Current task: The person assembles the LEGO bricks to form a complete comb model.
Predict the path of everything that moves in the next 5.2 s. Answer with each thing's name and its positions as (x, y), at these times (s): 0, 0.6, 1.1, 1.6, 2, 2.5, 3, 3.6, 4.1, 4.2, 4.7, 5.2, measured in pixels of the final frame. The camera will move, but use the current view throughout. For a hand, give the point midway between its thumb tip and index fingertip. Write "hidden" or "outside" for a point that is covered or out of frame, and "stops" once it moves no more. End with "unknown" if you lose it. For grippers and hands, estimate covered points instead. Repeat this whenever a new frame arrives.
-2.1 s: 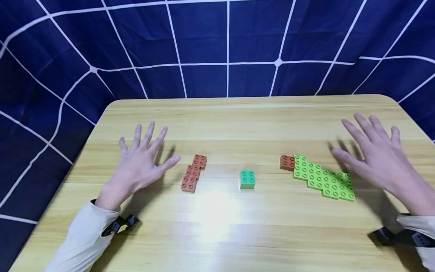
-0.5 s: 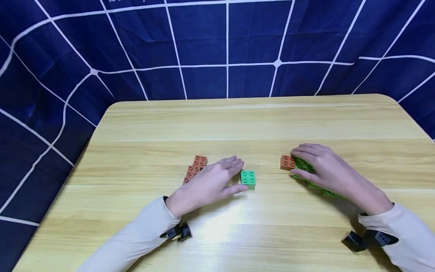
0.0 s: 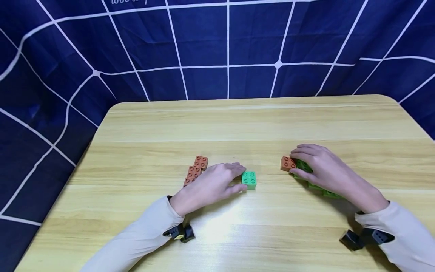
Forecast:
brown 2x2 brick: (288, 163) (285, 164) (273, 167) (268, 168) (260, 175) (254, 179) stops
right hand: (297, 164) (295, 164) (284, 167) (278, 169) (269, 176) (263, 180) stops

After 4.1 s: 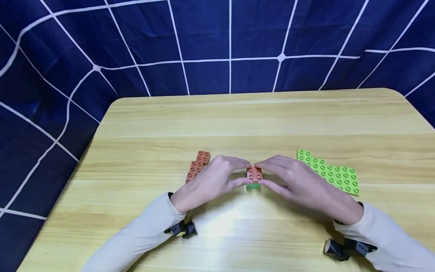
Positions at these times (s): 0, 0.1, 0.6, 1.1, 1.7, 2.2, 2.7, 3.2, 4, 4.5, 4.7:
lime green 2x4 plate: (349, 181) (349, 181) (349, 181) (349, 181) (349, 181) (349, 181) (349, 181) (351, 180) (352, 180) (359, 180) (360, 178)
right hand: (263, 175) (263, 174) (263, 174) (265, 175) (265, 176) (264, 177) (266, 174) (311, 167) (353, 181) (362, 180) (363, 175)

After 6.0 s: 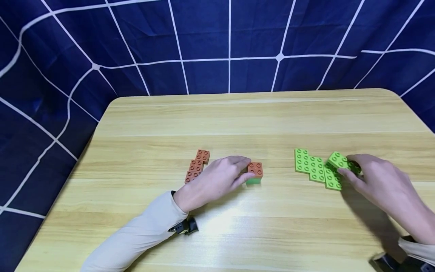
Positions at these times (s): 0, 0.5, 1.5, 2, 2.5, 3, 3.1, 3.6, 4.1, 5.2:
lime green 2x4 plate: (343, 165) (314, 159) (273, 166) (268, 166) (266, 167) stops
left hand: (260, 169) (260, 168) (259, 170) (259, 170) (259, 171) (259, 174) (258, 175) (261, 166) (264, 162) (261, 160)
right hand: (352, 169) (322, 159) (280, 165) (276, 167) (272, 167) (269, 169) (270, 170) (268, 169) (270, 169) (271, 165)

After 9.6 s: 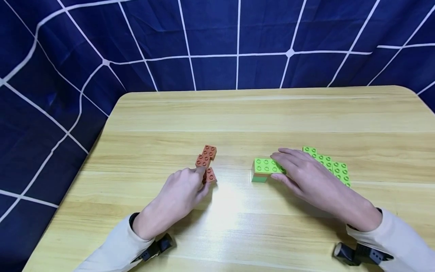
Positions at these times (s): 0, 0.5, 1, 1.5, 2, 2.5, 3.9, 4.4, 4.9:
brown 2x2 brick: (209, 176) (216, 172) (228, 167) (233, 163) (243, 163) (252, 164) (261, 165) stops
left hand: (211, 182) (218, 178) (230, 174) (235, 170) (246, 169) (256, 169) (267, 165) stops

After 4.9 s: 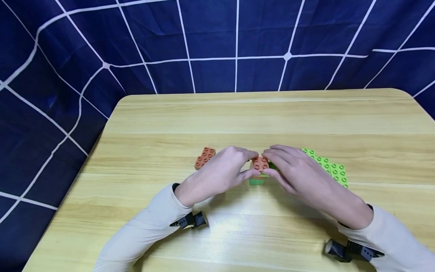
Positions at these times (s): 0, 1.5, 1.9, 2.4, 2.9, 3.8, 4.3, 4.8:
right hand: (271, 162) (271, 159) (270, 158) (269, 159) (269, 161) (292, 149) (332, 166) (343, 171)

